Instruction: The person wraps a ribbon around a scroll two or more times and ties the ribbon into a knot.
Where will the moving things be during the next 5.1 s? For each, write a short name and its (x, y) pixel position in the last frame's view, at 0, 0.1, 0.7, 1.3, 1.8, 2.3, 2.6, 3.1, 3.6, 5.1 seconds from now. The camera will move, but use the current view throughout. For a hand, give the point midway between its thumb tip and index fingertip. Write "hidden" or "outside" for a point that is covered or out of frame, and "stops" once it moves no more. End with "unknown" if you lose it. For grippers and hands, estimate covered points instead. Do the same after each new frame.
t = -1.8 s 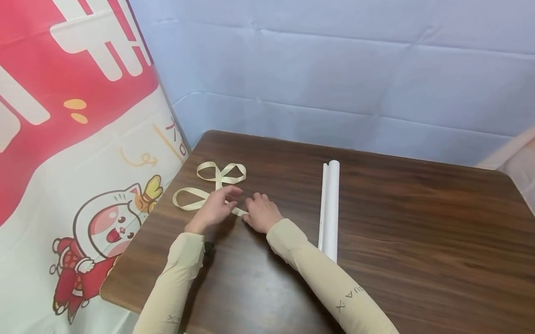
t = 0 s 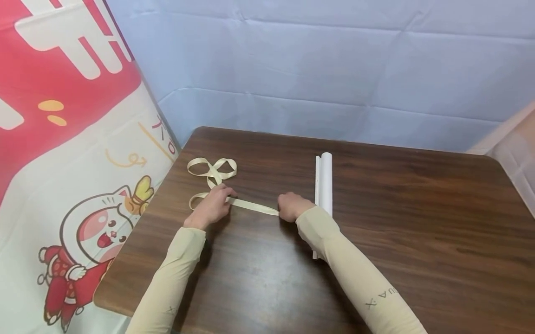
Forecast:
pale yellow ribbon: (214, 176) (215, 176) (216, 175) (216, 174) (215, 171) (203, 171) stops
white rolled scroll: (325, 199) (325, 199) (332, 194) (349, 193) (356, 192) (355, 189) (351, 184) (351, 184) (357, 199) (358, 192)
right hand: (289, 213) (292, 214) (310, 211) (330, 210) (340, 210) (344, 211) (345, 211) (349, 205) (367, 205) (364, 202)

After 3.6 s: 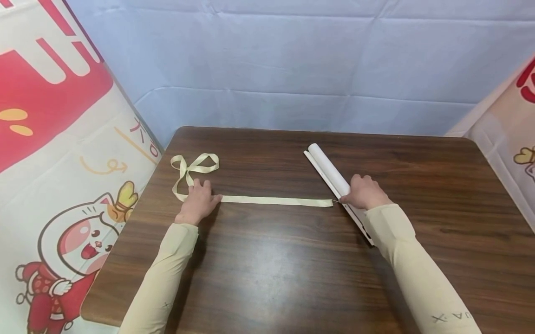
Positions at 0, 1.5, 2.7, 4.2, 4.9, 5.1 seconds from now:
white rolled scroll: (342, 189) (343, 182) (246, 198) (239, 199) stops
right hand: (353, 194) (350, 192) (251, 208) (285, 194) (326, 202) (327, 202)

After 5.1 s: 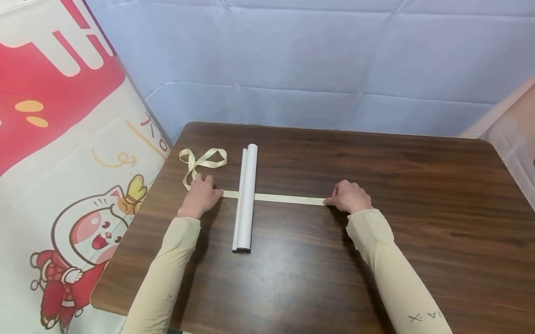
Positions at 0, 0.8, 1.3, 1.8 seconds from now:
pale yellow ribbon: (193, 169) (221, 194) (222, 195) (228, 194)
left hand: (222, 188) (213, 184) (205, 184) (193, 178)
right hand: (336, 202) (365, 203) (391, 207) (407, 211)

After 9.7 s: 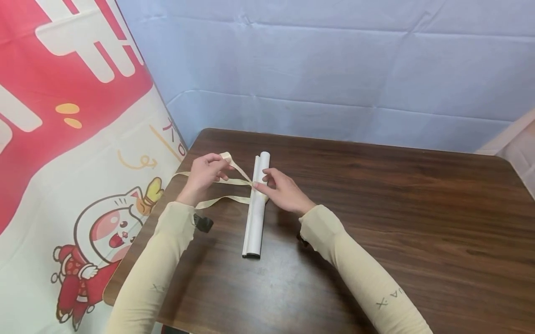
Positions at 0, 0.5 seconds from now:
pale yellow ribbon: (248, 181) (264, 181)
left hand: (235, 162) (265, 168)

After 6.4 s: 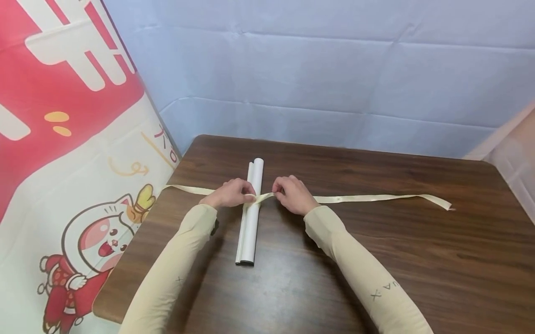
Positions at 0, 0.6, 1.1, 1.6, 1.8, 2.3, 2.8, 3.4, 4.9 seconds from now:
left hand: (262, 198) (260, 199) (263, 198) (262, 197) (261, 200) (261, 201) (260, 201) (258, 201) (247, 199)
right hand: (281, 192) (273, 194) (262, 203) (265, 205) (264, 204) (267, 200) (265, 207) (264, 207) (276, 213)

